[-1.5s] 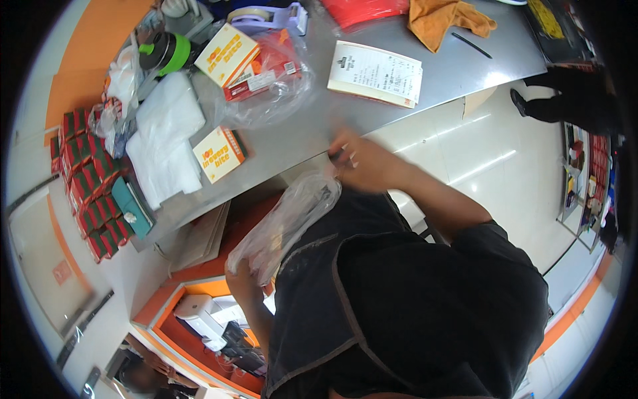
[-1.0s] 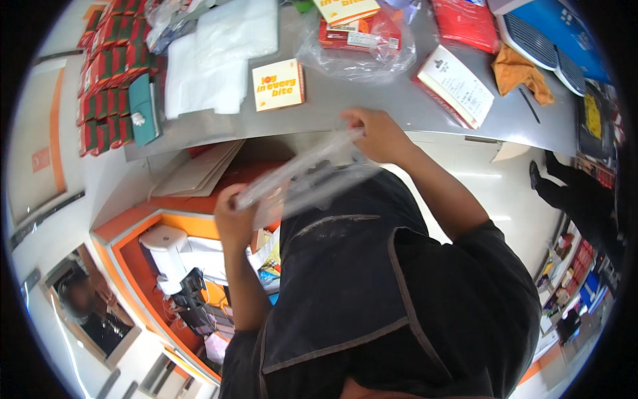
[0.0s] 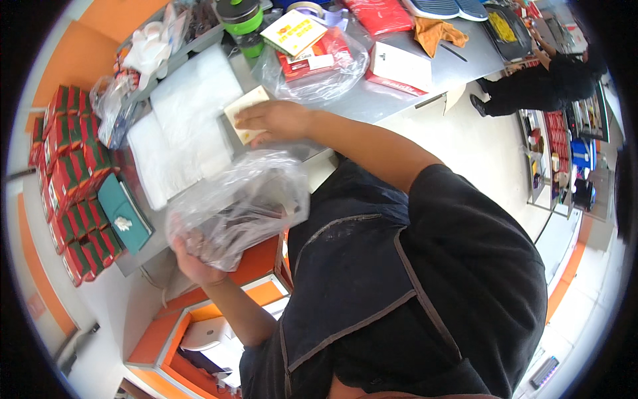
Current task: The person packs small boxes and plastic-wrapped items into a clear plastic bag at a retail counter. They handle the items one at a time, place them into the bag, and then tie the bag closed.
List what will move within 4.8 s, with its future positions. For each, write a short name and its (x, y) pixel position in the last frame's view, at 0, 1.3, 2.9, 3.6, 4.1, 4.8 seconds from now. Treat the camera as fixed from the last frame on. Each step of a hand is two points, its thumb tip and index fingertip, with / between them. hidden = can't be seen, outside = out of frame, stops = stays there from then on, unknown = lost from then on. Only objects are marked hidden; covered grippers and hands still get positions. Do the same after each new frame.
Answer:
clear plastic bag: (242, 207) (411, 79) (377, 78) (384, 57) stops
small white and yellow box: (249, 112) (270, 104) (392, 75) (402, 62) stops
red and white box with receipt: (400, 69) (373, 107) (385, 86) hidden hidden hidden
thin plastic glove: hidden hidden (147, 39) (142, 41) (112, 42) (131, 22)
left hand: (177, 234)/(181, 210) (362, 129)/(349, 116) (361, 86)/(359, 86) (154, 59)/(151, 58) (103, 38)/(103, 37) (146, 12)/(138, 7)
right hand: (261, 143)/(245, 126) (410, 111)/(372, 81) (408, 103)/(380, 68) (195, 31)/(194, 23) (198, 2)/(207, 0) outside

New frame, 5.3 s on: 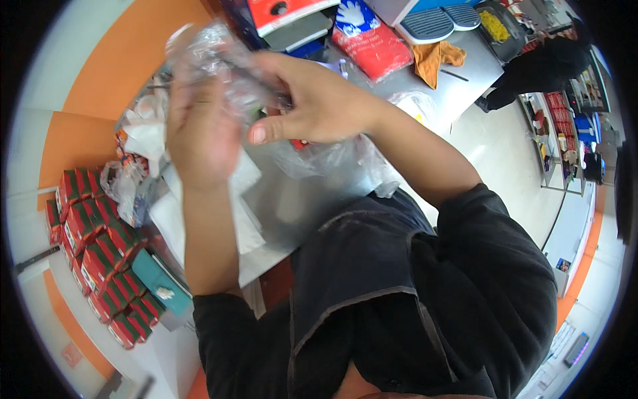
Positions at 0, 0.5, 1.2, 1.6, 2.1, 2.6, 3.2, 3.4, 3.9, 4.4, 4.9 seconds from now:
clear plastic bag: (399, 140) (400, 133) (391, 127) (395, 126) (394, 118) (431, 126) (440, 115) (437, 126) (416, 110) stops
small white and yellow box: (414, 110) (414, 110) (414, 110) (406, 124) (402, 127) (423, 134) (438, 125) (441, 127) (396, 111) stops
red and white box with receipt: hidden (413, 133) (413, 133) hidden hidden hidden (424, 136) (423, 140) (408, 110) stops
plastic-wrapped black cutlery: (249, 76) (366, 121) (348, 117) hidden hidden hidden hidden hidden hidden hidden hidden
left hand: (204, 72)/(210, 39) (363, 106)/(345, 101) (363, 125)/(353, 122) (408, 140)/(407, 123) (407, 139)/(406, 124) (412, 109)/(395, 105) (433, 76)/(424, 69) (426, 88)/(407, 76) (413, 125)/(398, 111) stops
right hand: (245, 108)/(233, 69) (382, 115)/(368, 117) (358, 107)/(353, 106) (377, 105)/(369, 110) (411, 103)/(411, 83) (452, 82)/(446, 78) (468, 52)/(459, 39) (446, 79)/(436, 67) (438, 110)/(415, 102) (446, 124)/(421, 113) (443, 124)/(417, 117)

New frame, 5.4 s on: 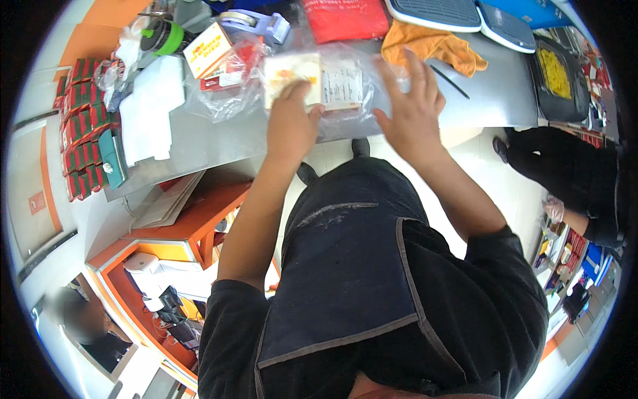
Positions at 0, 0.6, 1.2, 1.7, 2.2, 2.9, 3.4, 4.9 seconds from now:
clear plastic bag: (324, 88) (307, 82) (353, 112) (210, 204) (148, 157) (166, 149) (166, 152) (161, 158)
small white and yellow box: (292, 80) (312, 97) (360, 96) (196, 199) (149, 149) (175, 146) (173, 142) (163, 151)
red and white box with receipt: (339, 86) (339, 86) (319, 108) (260, 148) (155, 144) (174, 143) (173, 146) (177, 167)
left hand: (318, 105)/(309, 85) (245, 60)/(217, 31) (336, 89)/(335, 79) (147, 189)/(115, 173) (156, 160)/(145, 147) (175, 159)/(167, 147) (172, 170)/(170, 159) (162, 142)/(168, 138)
right hand: (389, 104)/(384, 61) (316, 36)/(280, 20) (423, 181)/(394, 149) (214, 149)/(203, 138) (158, 80)/(158, 71) (245, 4)/outside outside (162, 133)/(165, 130)

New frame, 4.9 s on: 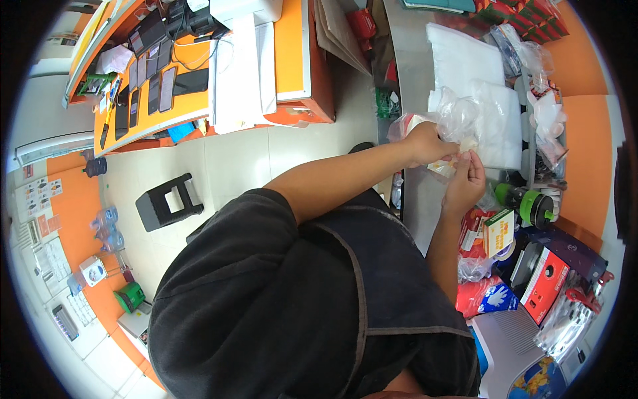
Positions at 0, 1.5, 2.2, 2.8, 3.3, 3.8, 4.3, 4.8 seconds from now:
clear plastic bag: (439, 130) (444, 141) (444, 159) (435, 142) (441, 149) stops
red and white box with receipt: (414, 130) (420, 133) (423, 143) (419, 133) (423, 137) stops
long paper receipt strip: (242, 70) (242, 70) (242, 70) (242, 70) (252, 70) (237, 53) (238, 47) (241, 56)
left hand: (457, 151)/(454, 149) (448, 162)/(455, 155) (450, 181)/(463, 173) (447, 168)/(451, 142) (259, 103)/(243, 92) (214, 65)/(215, 51) (223, 55)/(223, 43) (225, 69)/(231, 62)
right hand: (465, 155)/(463, 150) (457, 164)/(462, 154) (464, 185)/(469, 176) (520, 201)/(523, 200) (264, 104)/(263, 92) (223, 71)/(225, 68) (231, 71)/(231, 66) (239, 80)/(240, 79)

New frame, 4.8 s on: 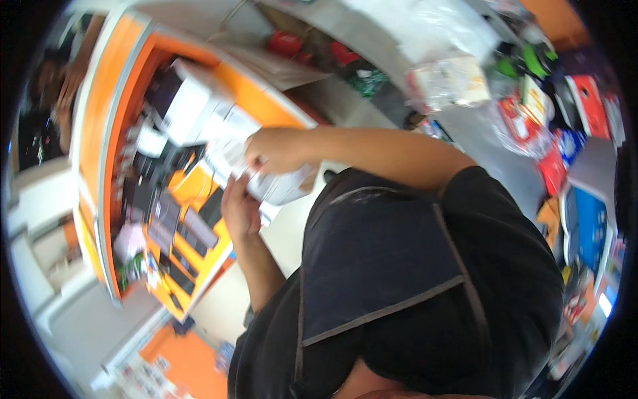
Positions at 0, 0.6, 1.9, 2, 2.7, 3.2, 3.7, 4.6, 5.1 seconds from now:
clear plastic bag: (449, 84) (449, 84) (437, 70) (449, 81) (104, 67) (89, 107) hidden hidden hidden
small white and yellow box: (466, 81) (466, 81) hidden hidden (105, 59) hidden hidden hidden hidden
red and white box with receipt: (429, 87) (429, 87) hidden hidden (103, 105) (93, 115) hidden hidden hidden
left hand: (242, 176)/(238, 166) (220, 178)/(212, 171) (454, 95)/(441, 60) (450, 91)/(448, 77) (58, 75)/(54, 62) (35, 156)/(24, 157) unknown
right hand: (264, 174)/(262, 172) (237, 180)/(237, 179) (463, 77)/(464, 46) (463, 92)/(462, 61) (146, 76)/(128, 23) (105, 109)/(92, 92) (458, 202)/(458, 194) (469, 281)/(473, 274) (440, 318)/(436, 316)

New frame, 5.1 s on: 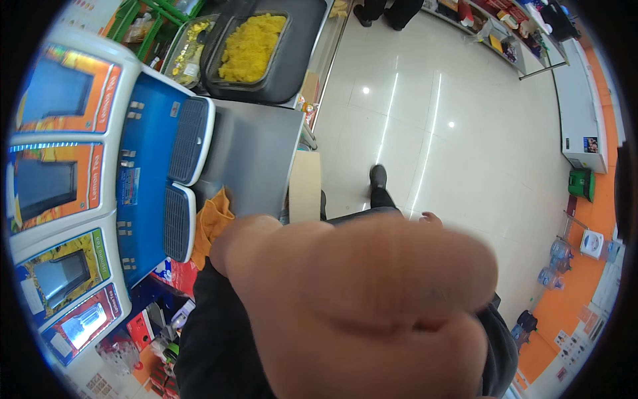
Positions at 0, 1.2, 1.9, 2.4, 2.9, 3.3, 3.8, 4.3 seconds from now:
orange cloth: (211, 224) (211, 224) (211, 224) (204, 242) (204, 196) (289, 105) (211, 107) (280, 121)
left hand: (447, 318)/(470, 347) (320, 192)/(315, 196) outside (336, 203)/(325, 201) (233, 210)/(216, 220) (268, 170)/(259, 164) (209, 155)/(190, 152) (239, 183)/(231, 181)
right hand: (421, 219)/(422, 215) (453, 114)/(454, 116) (329, 106)/(326, 110) (209, 206)/(209, 194) (223, 152)/(201, 152) (261, 101)/(239, 111) (183, 83)/(182, 93) (221, 132)/(204, 129)

